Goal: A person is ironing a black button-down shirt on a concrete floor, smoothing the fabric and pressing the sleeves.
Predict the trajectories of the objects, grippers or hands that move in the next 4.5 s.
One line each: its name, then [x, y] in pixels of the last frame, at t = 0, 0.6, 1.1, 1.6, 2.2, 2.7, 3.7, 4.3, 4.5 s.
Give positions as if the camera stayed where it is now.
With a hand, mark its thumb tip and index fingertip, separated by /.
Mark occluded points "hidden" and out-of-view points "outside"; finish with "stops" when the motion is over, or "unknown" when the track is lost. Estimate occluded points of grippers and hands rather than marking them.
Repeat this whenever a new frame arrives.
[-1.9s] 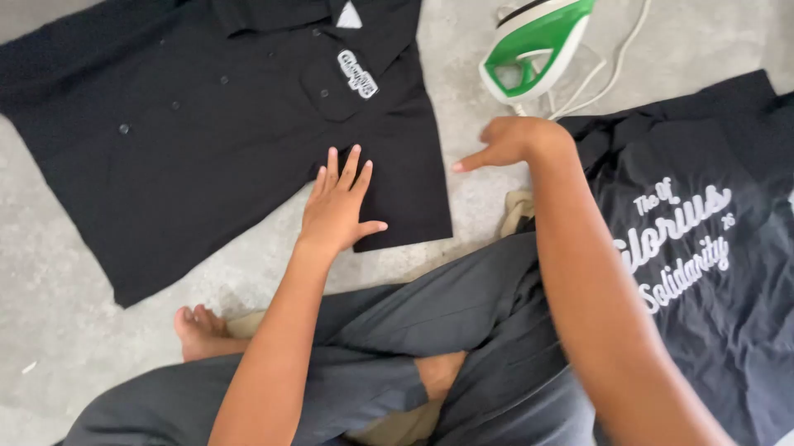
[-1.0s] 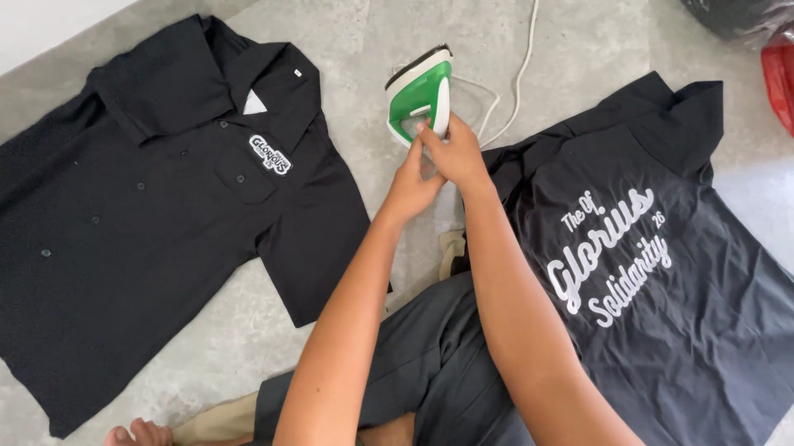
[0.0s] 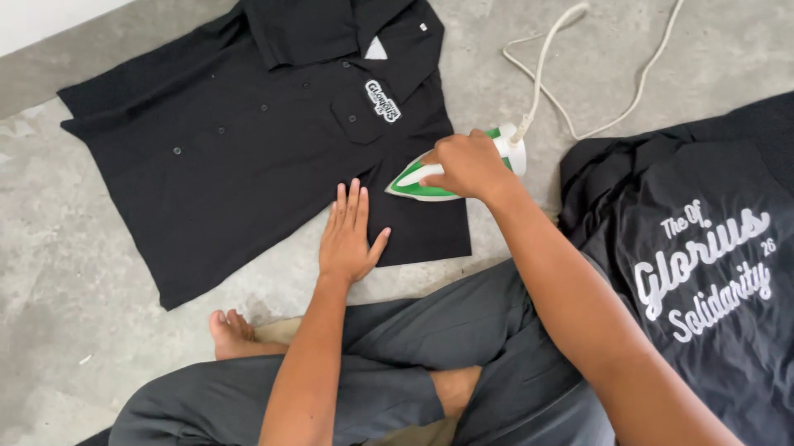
green and white iron: [457, 167] [462, 146] [450, 155] [446, 175] [437, 177] [433, 184] [456, 203] [465, 210] [465, 215]
left hand: [388, 231]/[363, 190] [386, 229]/[362, 190] [374, 229]/[361, 190] [356, 211]/[355, 191] [350, 188]/[348, 194] [346, 199]/[359, 192] [372, 260]/[356, 206] [388, 259]/[353, 214] [364, 243]/[349, 212]
right hand: [426, 178]/[433, 165] [428, 152]/[443, 132] [419, 167]/[432, 147] [414, 177]/[423, 165] [411, 185]/[409, 173] [414, 209]/[410, 199] [433, 215]/[428, 203] [431, 206]/[436, 190] [435, 215]/[433, 202]

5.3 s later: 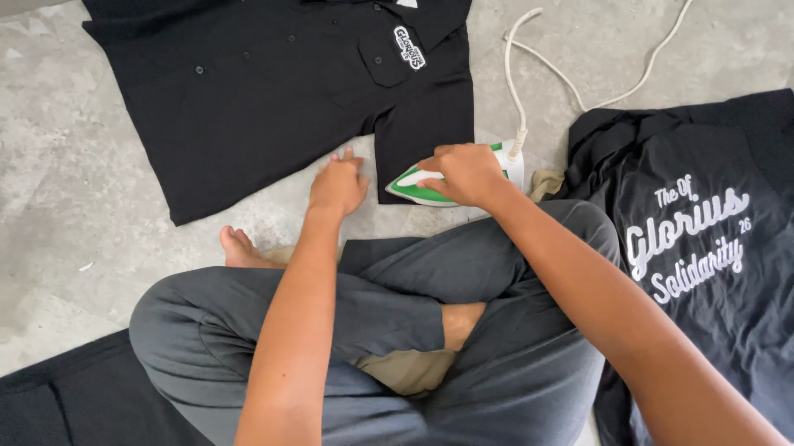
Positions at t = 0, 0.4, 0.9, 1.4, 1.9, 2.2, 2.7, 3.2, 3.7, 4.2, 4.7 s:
green and white iron: [457, 176] [454, 176] [454, 176] [452, 168] [453, 156] [453, 142] [461, 104] [448, 106] [441, 119] [443, 112] [449, 110]
left hand: [362, 181]/[360, 161] [365, 146]/[365, 132] [363, 149]/[371, 137] [352, 146]/[368, 134] [346, 142]/[366, 131] [350, 142]/[366, 130] [354, 139]/[363, 128] [353, 139]/[362, 128] [345, 139]/[362, 125] [347, 140]/[359, 129] [363, 160]/[356, 153]
right hand: [428, 182]/[422, 169] [426, 185]/[420, 171] [425, 177]/[421, 168] [423, 160]/[421, 151] [425, 153]/[422, 143] [423, 130]/[425, 123] [430, 117]/[442, 97] [422, 125]/[419, 110] [423, 150]/[418, 138] [420, 135]/[418, 122] [416, 126]/[432, 105]

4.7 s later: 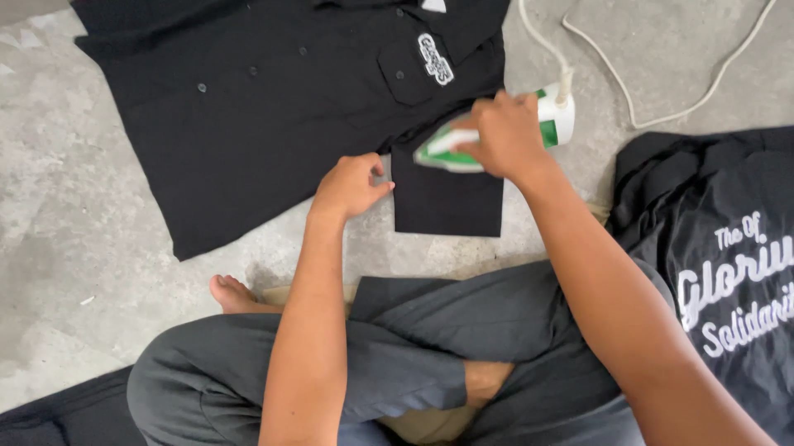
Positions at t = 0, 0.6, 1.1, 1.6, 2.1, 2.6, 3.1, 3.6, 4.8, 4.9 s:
green and white iron: [495, 134] [504, 136] [502, 129] [494, 116] [493, 122] [486, 134] [495, 131] [487, 128] [472, 155] [471, 150]
left hand: [389, 189]/[380, 177] [390, 193]/[378, 185] [395, 199]/[387, 202] [392, 211]/[386, 215] [389, 216]/[385, 219] [389, 215]/[384, 222] [389, 214]/[385, 219] [389, 212]/[385, 217] [384, 205]/[373, 211] [383, 200]/[371, 207]
right hand: [453, 151]/[473, 125] [465, 137]/[469, 123] [465, 124]/[467, 111] [456, 118]/[462, 107] [457, 130]/[455, 114] [453, 161]/[461, 144] [460, 124]/[462, 113] [448, 129]/[451, 116] [433, 155]/[437, 138] [430, 146]/[437, 127]

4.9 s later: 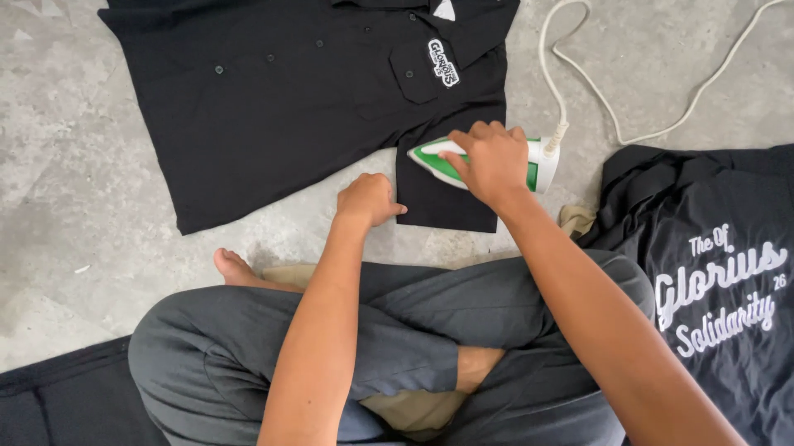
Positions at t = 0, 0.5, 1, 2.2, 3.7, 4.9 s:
green and white iron: [484, 162] [477, 159] [469, 157] [479, 190] [503, 208] [489, 142]
left hand: [396, 205]/[385, 210] [400, 207]/[382, 212] [397, 210]/[382, 210] [378, 170]/[394, 161] [386, 202]/[406, 188] [393, 229]/[385, 230]
right hand: [447, 155]/[454, 139] [441, 154]/[445, 140] [431, 154]/[436, 138] [445, 195]/[444, 178] [465, 203]/[463, 190] [454, 148]/[450, 137]

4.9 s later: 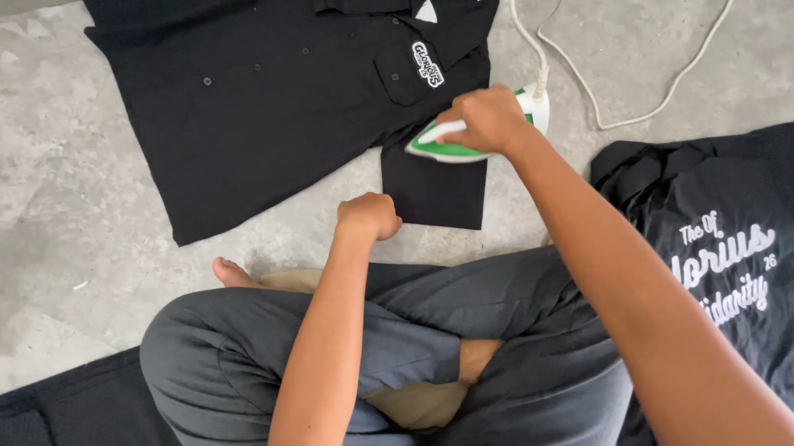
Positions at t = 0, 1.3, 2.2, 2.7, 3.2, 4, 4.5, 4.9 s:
green and white iron: [479, 130] [456, 152] [466, 173] [487, 202] [472, 205] [458, 202] stops
left hand: [390, 217]/[382, 219] [381, 224]/[373, 239] [362, 215]/[354, 215] [381, 187]/[397, 172] [373, 180]/[392, 167] [371, 173]/[384, 161] stops
right hand: [446, 138]/[441, 127] [416, 154]/[418, 144] [430, 185]/[430, 177] [450, 207]/[452, 192] [431, 211]/[434, 196] [421, 207]/[420, 194] [422, 206]/[422, 192] [418, 201]/[419, 191]

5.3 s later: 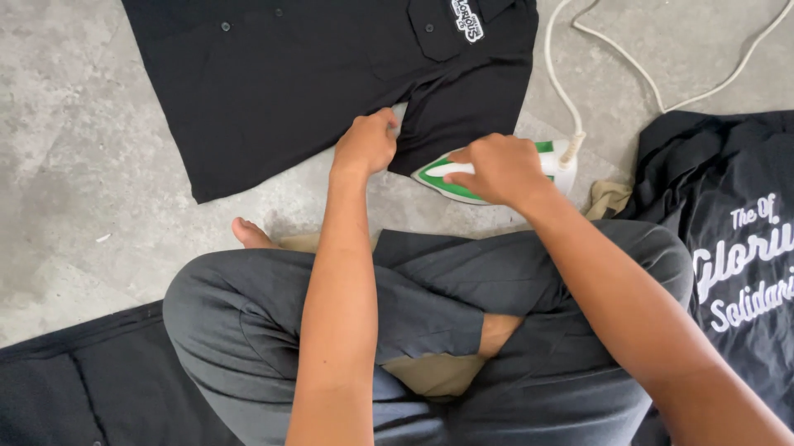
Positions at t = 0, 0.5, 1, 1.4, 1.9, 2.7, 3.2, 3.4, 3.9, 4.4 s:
green and white iron: [494, 172] [512, 153] [599, 53] [650, 31] [653, 24] stops
black button-down shirt: [330, 40] [330, 40] [330, 40] [330, 40] [330, 40] [330, 45] [329, 46] [326, 46] [323, 47] [318, 51]
left hand: [388, 131]/[392, 127] [406, 163]/[400, 166] [520, 197]/[519, 177] [611, 137]/[617, 86] [588, 130]/[595, 107] [420, 195]/[442, 186] [468, 189]/[464, 187] [447, 149]/[449, 145] [463, 173]/[433, 130] [437, 147]/[423, 121]
right hand: [456, 177]/[455, 163] [492, 143]/[493, 124] [685, 3]/[651, 42] [736, 18]/[713, 18] [786, 20]/[780, 34] [543, 179]/[516, 165] [567, 186]/[531, 165] [549, 192]/[530, 163] [527, 124]/[541, 139] [527, 111]/[527, 89]

